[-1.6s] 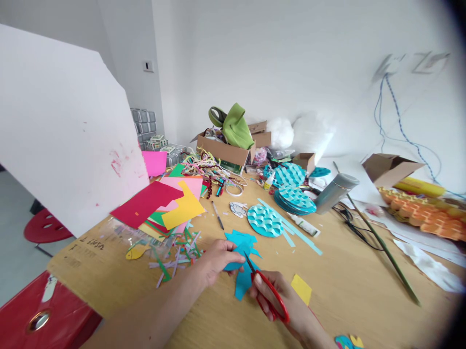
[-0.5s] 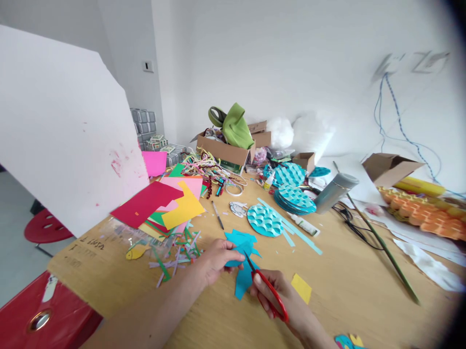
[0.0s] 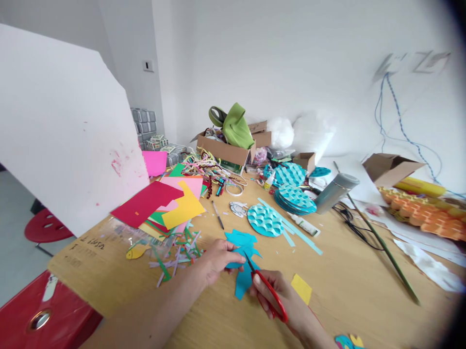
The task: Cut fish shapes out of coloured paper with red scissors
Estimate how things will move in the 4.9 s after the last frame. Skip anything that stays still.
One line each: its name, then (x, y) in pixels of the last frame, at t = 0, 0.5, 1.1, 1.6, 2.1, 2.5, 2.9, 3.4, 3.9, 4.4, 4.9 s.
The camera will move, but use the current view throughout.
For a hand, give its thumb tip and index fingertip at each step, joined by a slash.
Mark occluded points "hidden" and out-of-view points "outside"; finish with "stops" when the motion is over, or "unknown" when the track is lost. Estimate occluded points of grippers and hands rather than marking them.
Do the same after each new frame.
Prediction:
red-handled scissors: (264, 285) (265, 284) (267, 280) (269, 282) (269, 284) (268, 287) (270, 289) stops
blue paper fish cutout: (237, 260) (238, 258) (242, 257) (247, 262) (249, 263) (251, 264) (252, 267) stops
left hand: (247, 259)/(245, 260) (246, 253)/(243, 254) (247, 251)/(239, 246) (251, 254)/(243, 256) (248, 251)/(243, 249) (249, 254)/(244, 254) (250, 255)/(245, 255) stops
right hand: (250, 274)/(254, 298) (252, 273)/(255, 296) (259, 265)/(252, 290) (264, 264)/(252, 290) (262, 263)/(251, 290) (260, 267)/(249, 292) (263, 267)/(251, 293) (263, 268)/(254, 296) (260, 292)/(254, 302) (255, 297)/(255, 303) (253, 296)/(252, 300)

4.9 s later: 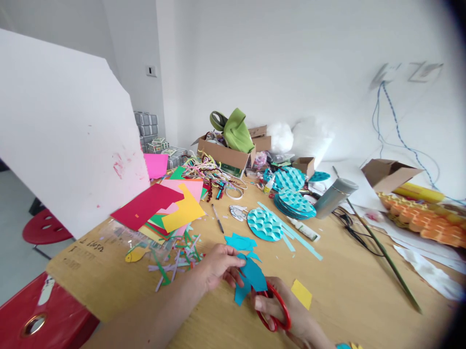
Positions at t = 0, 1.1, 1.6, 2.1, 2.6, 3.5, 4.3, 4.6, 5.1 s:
blue paper fish cutout: (253, 274) (252, 278) (250, 279) (247, 281) (244, 278) (241, 280) stops
right hand: (253, 301)/(252, 306) (250, 303)/(259, 309) (248, 300)/(258, 306) (247, 308)/(257, 309) (250, 299)/(258, 305) (251, 281)/(253, 305) stops

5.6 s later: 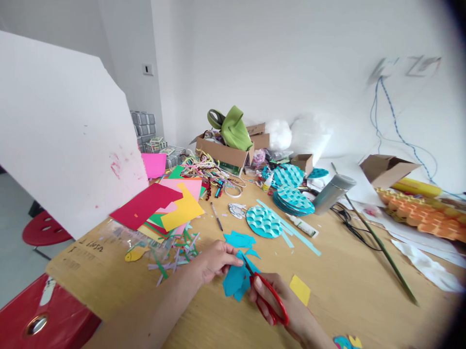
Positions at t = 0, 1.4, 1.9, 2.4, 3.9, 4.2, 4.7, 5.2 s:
blue paper fish cutout: (236, 276) (233, 266) (233, 267) (235, 264) (243, 247) (235, 245) stops
left hand: (245, 264)/(237, 263) (247, 262)/(245, 265) (247, 265)/(244, 267) (246, 261)/(244, 263) (240, 239)/(251, 258) (250, 256)/(246, 255) stops
right hand: (252, 276)/(251, 301) (251, 275)/(253, 298) (251, 276)/(251, 299) (250, 276)/(254, 299) (258, 264)/(254, 287) (248, 269)/(244, 289) (250, 266)/(244, 288) (250, 267)/(246, 291)

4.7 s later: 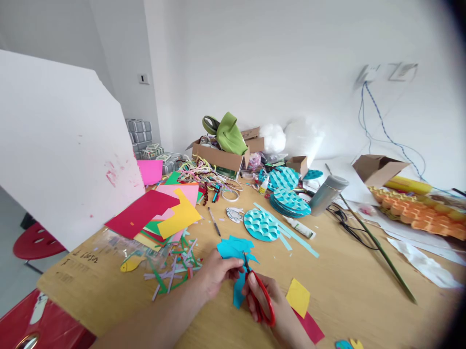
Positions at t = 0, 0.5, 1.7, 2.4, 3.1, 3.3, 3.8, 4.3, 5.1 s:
right hand: (247, 271)/(243, 294) (247, 273)/(244, 298) (250, 272)/(244, 298) (248, 276)/(245, 301) (249, 276)/(246, 302) stops

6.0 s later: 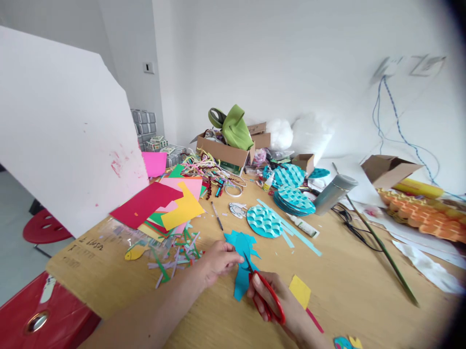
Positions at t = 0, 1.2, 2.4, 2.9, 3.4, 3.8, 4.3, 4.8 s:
blue paper fish cutout: (241, 248) (242, 255) (243, 264) stops
left hand: (247, 259)/(235, 260) (242, 246)/(236, 248) (247, 257)/(243, 260) (250, 259)/(246, 263) stops

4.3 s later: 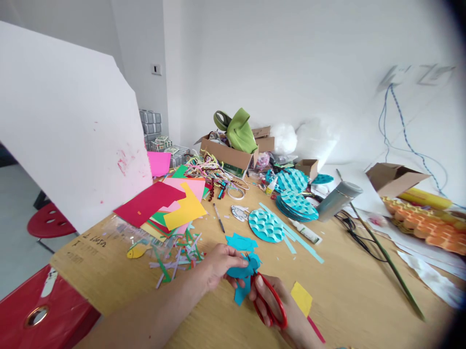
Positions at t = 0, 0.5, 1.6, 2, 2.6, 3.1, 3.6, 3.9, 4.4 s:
blue paper fish cutout: (243, 269) (243, 269) (241, 251) stops
left hand: (252, 263)/(250, 267) (251, 265)/(249, 268) (246, 249)/(243, 250) (249, 257)/(245, 257) (249, 262)/(244, 264) (249, 262)/(244, 265) (249, 261)/(244, 264) (249, 262)/(243, 264) (247, 255)/(244, 256)

